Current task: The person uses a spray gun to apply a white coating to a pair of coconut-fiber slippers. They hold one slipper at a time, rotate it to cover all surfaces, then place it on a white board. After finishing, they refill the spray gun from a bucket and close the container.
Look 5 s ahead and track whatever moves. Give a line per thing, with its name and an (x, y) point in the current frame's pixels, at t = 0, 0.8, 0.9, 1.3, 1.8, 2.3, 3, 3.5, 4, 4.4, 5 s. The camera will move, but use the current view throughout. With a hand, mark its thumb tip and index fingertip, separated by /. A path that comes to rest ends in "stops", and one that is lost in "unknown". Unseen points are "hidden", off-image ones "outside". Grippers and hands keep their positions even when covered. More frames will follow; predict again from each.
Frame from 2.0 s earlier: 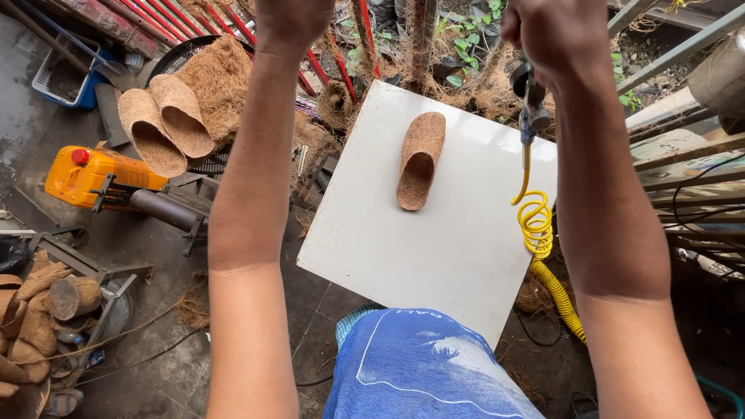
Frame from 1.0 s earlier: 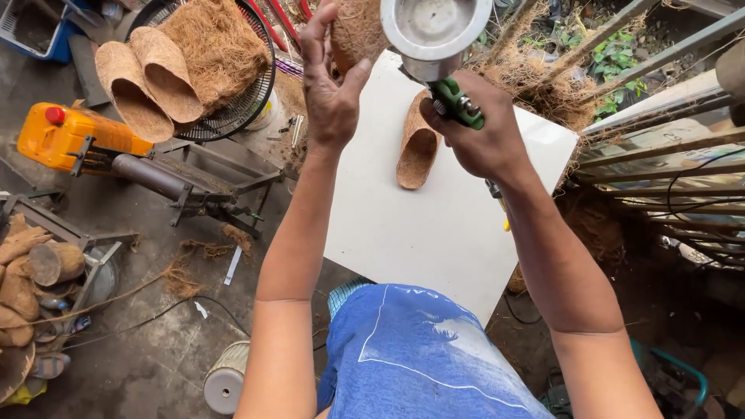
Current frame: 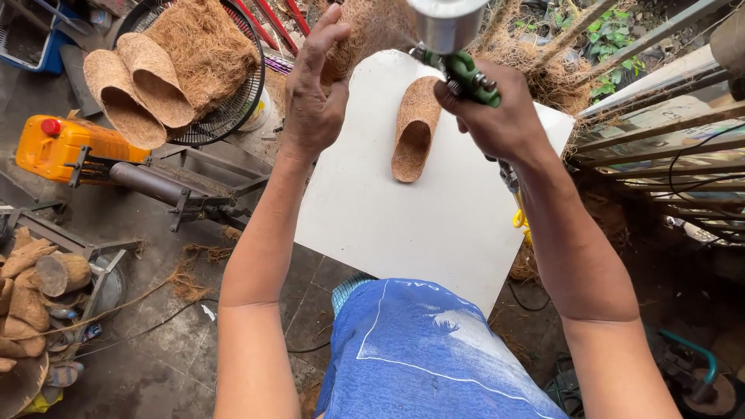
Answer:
coconut-fiber slipper: (372, 23) (370, 33) (370, 33) (369, 43) (364, 47) (367, 48) (369, 68) (375, 67) (382, 76) (375, 85) (366, 105)
green spray gun with metal cup: (459, 65) (473, 67) (483, 58) (512, 41) (470, 70) (520, 49) (471, 93) (519, 79) (475, 83) (457, 93) (441, 111)
left hand: (333, 85)/(344, 29) (328, 91)/(317, 36) (324, 94)/(314, 41) (312, 103)/(298, 45) (303, 96)/(290, 44) (288, 89)/(280, 37) (293, 85)/(301, 43) (286, 89)/(293, 46) (305, 86)/(319, 53) (309, 88)/(325, 58) (306, 89)/(322, 59)
right hand: (434, 88)/(454, 103) (452, 93)/(468, 105) (461, 87)/(475, 99) (481, 64)/(498, 84) (453, 98)/(472, 109) (492, 78)/(509, 86) (461, 123)/(483, 134) (502, 107)/(517, 118) (464, 111)/(483, 122) (445, 120)/(465, 128) (433, 140)/(457, 144)

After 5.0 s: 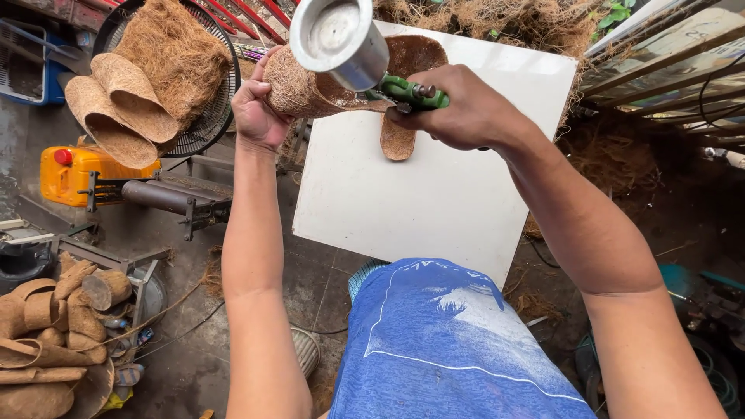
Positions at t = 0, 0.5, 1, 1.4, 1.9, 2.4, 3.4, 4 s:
coconut-fiber slipper: (332, 88) (315, 89) (324, 76) (334, 62) (415, 72) (429, 100) (369, 49) (349, 48)
green spray gun with metal cup: (393, 87) (403, 99) (456, 91) (462, 91) (473, 89) (494, 92) (478, 91) (482, 75)
left hand: (264, 84)/(277, 47) (254, 89)/(264, 49) (239, 93)/(243, 53) (260, 100)/(256, 63) (393, 136)/(370, 122) (399, 117)/(374, 69) (337, 63)/(337, 68) (333, 75)/(335, 74)
right hand: (390, 121)/(417, 121) (411, 131)/(432, 132) (453, 117)/(474, 127) (453, 113)/(465, 120) (441, 90)/(459, 88) (458, 120)/(470, 92) (456, 105)/(471, 116) (457, 95)/(469, 107)

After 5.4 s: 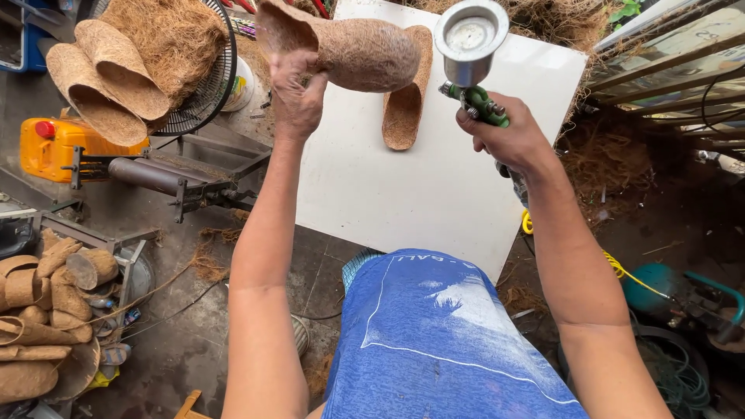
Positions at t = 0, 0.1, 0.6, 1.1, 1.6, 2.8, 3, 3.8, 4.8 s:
coconut-fiber slipper: (343, 51) (361, 48) (370, 70) (381, 74) (384, 81) (372, 88) (372, 84) (369, 77) (361, 71)
green spray gun with metal cup: (473, 98) (472, 101) (448, 114) (466, 107) (469, 108) (480, 70) (469, 91) (450, 126) (448, 135)
left hand: (322, 73)/(325, 66) (325, 70)/(325, 59) (343, 78)/(343, 70) (355, 82)/(352, 77) (355, 84)/(356, 80) (339, 91)/(347, 83) (338, 94)/(344, 87) (344, 90)/(354, 82) (336, 80)/(342, 68)
right hand: (458, 117)/(470, 125) (455, 118)/(465, 123) (437, 130)/(448, 135) (448, 120)/(467, 132) (444, 120)/(466, 135) (460, 88)/(483, 108) (451, 109)/(469, 122) (436, 142)/(453, 152) (441, 150)/(458, 161)

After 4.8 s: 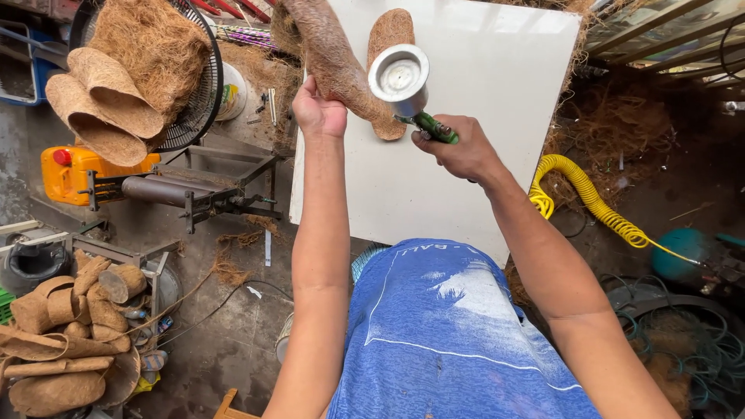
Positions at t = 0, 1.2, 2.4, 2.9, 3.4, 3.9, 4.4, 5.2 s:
coconut-fiber slipper: (338, 64) (318, 65) (372, 76) (350, 81) (335, 68) (368, 106) (375, 123) (356, 60)
green spray gun with metal cup: (423, 120) (432, 111) (458, 111) (465, 135) (454, 127) (446, 106) (462, 75) (464, 80)
left hand: (313, 76)/(318, 63) (315, 75)/(318, 66) (350, 101)/(345, 89) (335, 93)/(321, 92) (320, 81)/(302, 81) (343, 117)/(330, 109) (355, 139)/(338, 121) (320, 65)/(312, 76)
right hand: (417, 137)/(435, 146) (421, 131)/(440, 143) (427, 120)/(442, 130) (444, 151)/(451, 151) (442, 148)/(450, 152) (431, 123)/(448, 135) (447, 97)/(471, 112) (440, 97)/(459, 111)

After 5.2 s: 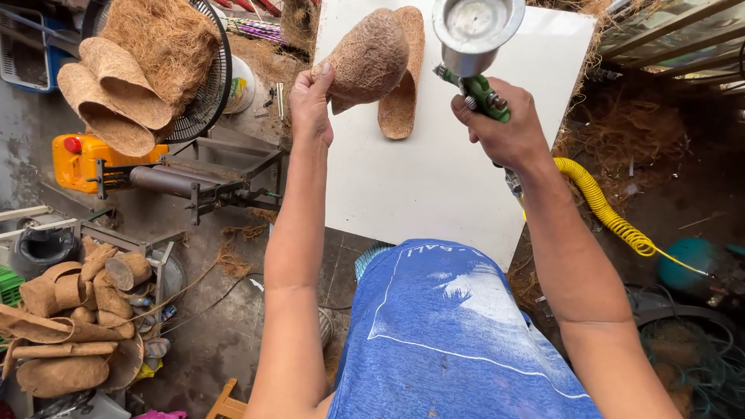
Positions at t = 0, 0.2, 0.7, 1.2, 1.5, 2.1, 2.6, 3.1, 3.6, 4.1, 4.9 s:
coconut-fiber slipper: (367, 61) (370, 62) (363, 61) (367, 49) (366, 67) (319, 85) (332, 31) (330, 51) (343, 38) (376, 40) (354, 46)
green spray gun with metal cup: (475, 86) (474, 88) (450, 109) (434, 115) (454, 114) (456, 114) (495, 93) (504, 121) (461, 109) (399, 76) (458, 76)
left hand: (330, 65)/(322, 76) (335, 65)/(328, 76) (335, 74)/(342, 66) (355, 74)/(349, 77) (338, 85)/(346, 72) (314, 104)/(322, 88) (310, 65)/(304, 60) (318, 66)/(317, 67) (316, 75)/(318, 79) (328, 84)/(334, 92) (300, 42)/(303, 35)
right hand: (450, 102)/(469, 117) (452, 104)/(468, 117) (436, 123)/(459, 136) (427, 130)/(444, 138) (440, 129)/(455, 138) (443, 133)/(457, 145) (475, 109)/(481, 115) (482, 133)/(485, 134) (440, 121)/(446, 125) (387, 95)/(402, 107) (437, 91)/(449, 101)

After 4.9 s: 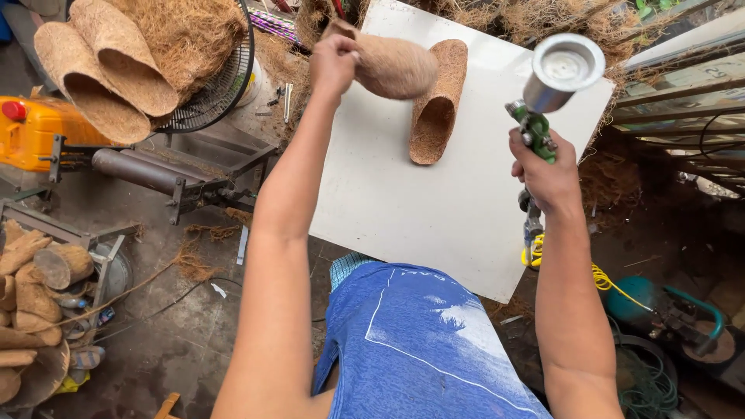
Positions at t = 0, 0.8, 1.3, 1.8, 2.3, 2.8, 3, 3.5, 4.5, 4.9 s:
coconut-fiber slipper: (384, 64) (369, 62) stops
coconut-fiber slipper: (438, 102) (438, 102) (437, 105) (492, 150) (494, 182) (463, 175) (415, 168) (405, 127) (431, 129) (448, 139)
green spray gun with metal cup: (534, 125) (524, 155) (530, 163) (536, 161) (561, 199) outside outside (500, 260) (521, 206) (526, 210)
left hand: (355, 57)/(360, 50) (400, 101)/(390, 91) (421, 136)/(418, 123) (481, 178)/(463, 157) (468, 182)/(499, 172) (412, 181)/(474, 157) (370, 178)/(438, 151) (354, 144)/(423, 111) (386, 131)/(478, 122) (405, 130)/(495, 132)
right hand: (510, 135)/(518, 146) (505, 160)/(506, 160) (506, 164)/(508, 164) (511, 168)/(529, 162) (538, 192)/(546, 195) outside (673, 284)/(660, 266) (467, 275)/(482, 276) (490, 223)/(500, 242) (492, 227)/(508, 249)

